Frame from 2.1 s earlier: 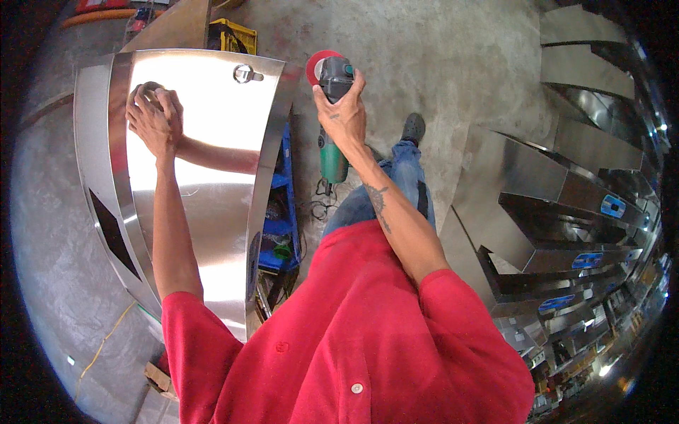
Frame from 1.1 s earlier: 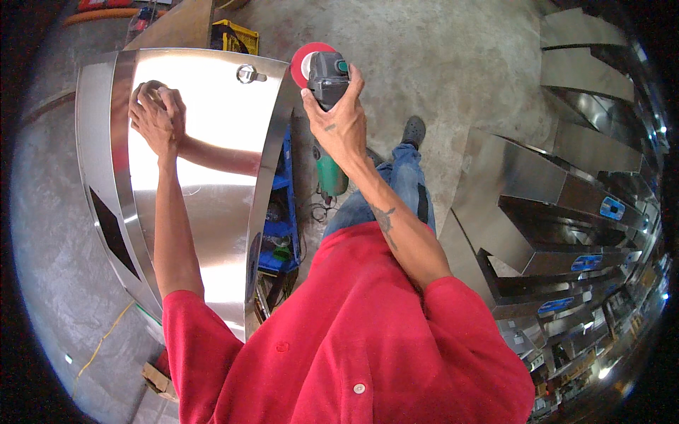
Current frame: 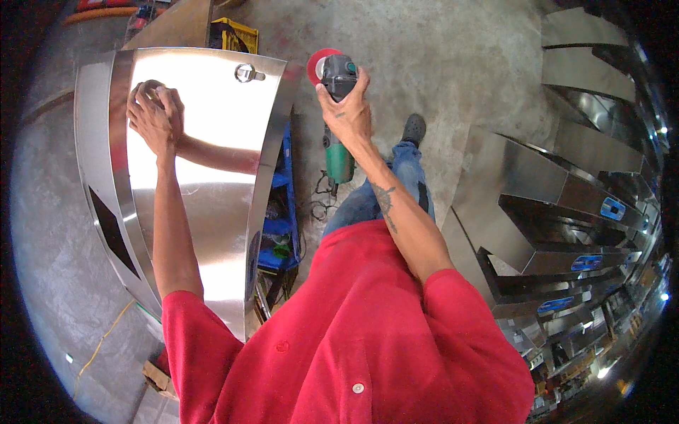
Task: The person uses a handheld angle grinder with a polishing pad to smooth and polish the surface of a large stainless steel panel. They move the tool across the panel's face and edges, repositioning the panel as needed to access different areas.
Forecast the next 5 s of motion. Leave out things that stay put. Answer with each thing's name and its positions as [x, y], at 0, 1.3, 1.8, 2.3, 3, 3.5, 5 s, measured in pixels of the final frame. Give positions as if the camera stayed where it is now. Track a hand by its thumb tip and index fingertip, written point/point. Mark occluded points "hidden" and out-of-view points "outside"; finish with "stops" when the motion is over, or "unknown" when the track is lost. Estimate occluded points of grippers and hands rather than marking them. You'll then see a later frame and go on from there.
green and grey angle grinder with red pad: [338, 113] [330, 112] [341, 112] [344, 95] [345, 93] [342, 90] [375, 118]
left hand: [163, 89]/[146, 82] [164, 89]/[146, 82] [163, 93]/[144, 85] [163, 93]/[146, 86] [164, 91]/[148, 84] [164, 91]/[148, 83] [272, 80]/[268, 73]
right hand: [319, 89]/[361, 67] [307, 88]/[356, 60] [321, 87]/[361, 66] [318, 72]/[360, 46] [317, 72]/[358, 42] [310, 68]/[353, 36] [357, 90]/[391, 76]

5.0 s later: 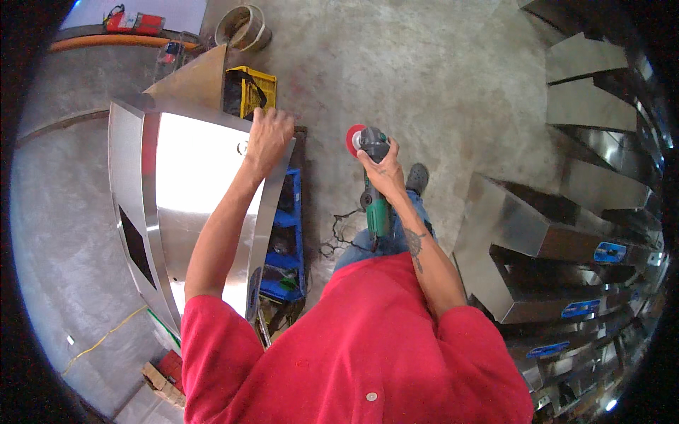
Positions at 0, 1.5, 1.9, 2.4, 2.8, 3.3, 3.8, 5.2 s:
green and grey angle grinder with red pad: [375, 176] [314, 187] [320, 189] [323, 190] [311, 186] [295, 175] [322, 186] [306, 175]
left hand: [288, 136]/[285, 128] [153, 117]/[140, 100] [155, 108]/[142, 91] [157, 110]/[143, 91] [162, 110]/[147, 92] stops
right hand: [360, 151]/[393, 137] [286, 172]/[328, 130] [292, 174]/[333, 131] [294, 176]/[334, 134] [284, 170]/[318, 131] [266, 161]/[301, 118] [296, 168]/[329, 129] [281, 155]/[306, 117]

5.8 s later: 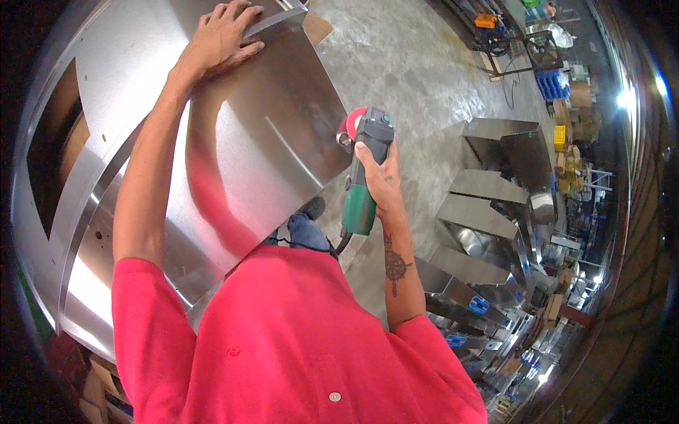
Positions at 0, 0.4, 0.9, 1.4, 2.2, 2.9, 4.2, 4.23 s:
green and grey angle grinder with red pad: [367, 166] [364, 153] [361, 139] [358, 126] [354, 107] [348, 93] [352, 117] [352, 117]
left hand: [257, 41]/[260, 7] [262, 44]/[264, 10] [266, 48]/[268, 14] [271, 53]/[272, 18] [277, 58]/[278, 23] [278, 57]/[278, 23] [273, 55]/[274, 21] [272, 55]/[273, 20]
right hand: [361, 145]/[377, 129] [355, 131]/[371, 116] [351, 117]/[369, 101] [347, 101]/[364, 88] [343, 81]/[360, 68] [335, 66]/[353, 52] [343, 90]/[361, 75] [343, 91]/[361, 76]

